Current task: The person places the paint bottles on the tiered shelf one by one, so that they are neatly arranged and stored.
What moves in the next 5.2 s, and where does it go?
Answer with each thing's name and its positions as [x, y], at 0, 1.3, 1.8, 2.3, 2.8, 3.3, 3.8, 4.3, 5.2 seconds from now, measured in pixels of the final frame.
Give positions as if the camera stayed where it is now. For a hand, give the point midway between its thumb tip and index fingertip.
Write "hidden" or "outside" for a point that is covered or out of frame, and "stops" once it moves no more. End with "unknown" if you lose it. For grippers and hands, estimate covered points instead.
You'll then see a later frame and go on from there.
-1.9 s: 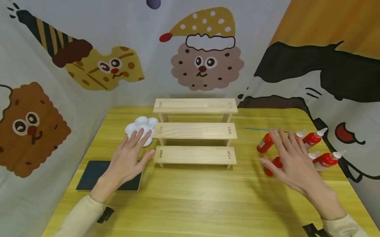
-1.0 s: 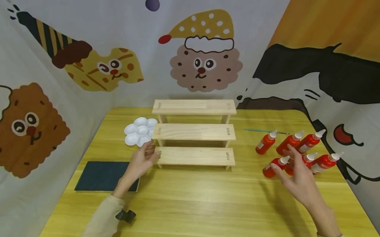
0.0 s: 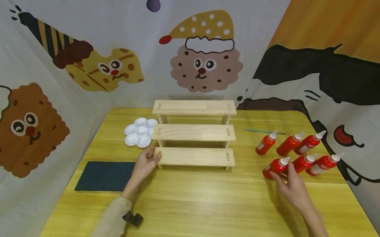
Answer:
red paint bottle with white nozzle: [275, 167] [263, 159] [245, 148] [225, 135] [204, 119] [184, 104] [168, 97] [165, 96] [164, 95]
right hand: [277, 169] [264, 160] [246, 149] [225, 134] [203, 117] [183, 102] [167, 95] [163, 93] [174, 87]

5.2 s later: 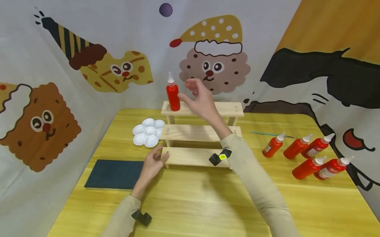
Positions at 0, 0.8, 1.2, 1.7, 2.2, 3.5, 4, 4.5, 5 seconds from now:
right hand: [183, 88] [217, 84] [248, 86] [289, 92] [321, 106] [335, 151] [318, 162] [311, 169] [312, 167]

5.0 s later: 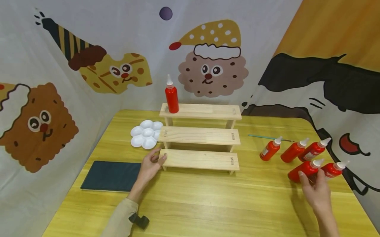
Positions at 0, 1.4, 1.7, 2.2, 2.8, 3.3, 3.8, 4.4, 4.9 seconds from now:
red paint bottle with white nozzle: [303, 171] [283, 141] [268, 133] [244, 120] [219, 105] [207, 101] [201, 99] stops
right hand: [308, 170] [286, 139] [271, 131] [245, 118] [218, 102] [206, 98] [200, 96] [201, 96] [222, 93]

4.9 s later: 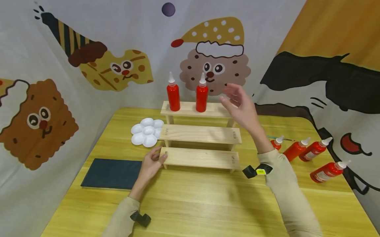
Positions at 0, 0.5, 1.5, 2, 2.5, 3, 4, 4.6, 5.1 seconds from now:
red paint bottle with white nozzle: [327, 172] [327, 172] [327, 172] [327, 172] [327, 172] [326, 171] [323, 171] [333, 159] [327, 146]
right hand: [225, 92] [254, 94] [332, 126] [363, 150] [351, 166] [338, 170] [329, 170] [339, 158] [329, 145]

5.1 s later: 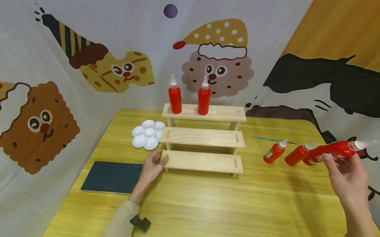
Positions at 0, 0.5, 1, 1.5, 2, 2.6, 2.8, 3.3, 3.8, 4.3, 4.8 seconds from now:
red paint bottle with white nozzle: [332, 151] [312, 131] [281, 114] [256, 104] [235, 101] [231, 101] stops
right hand: [335, 150] [314, 130] [282, 114] [255, 104] [236, 101] [234, 101] [242, 101] [268, 105] [282, 118] [283, 133] [277, 146]

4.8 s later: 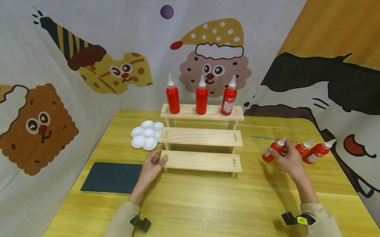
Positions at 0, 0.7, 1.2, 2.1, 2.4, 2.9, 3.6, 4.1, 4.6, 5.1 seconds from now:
red paint bottle with white nozzle: [273, 151] [273, 152] [269, 147] [249, 135] [235, 132] [213, 127] [182, 124] [174, 126] stops
right hand: [275, 145] [275, 152] [270, 147] [248, 135] [234, 133] [212, 128] [180, 124] [172, 126] [177, 126] [195, 121]

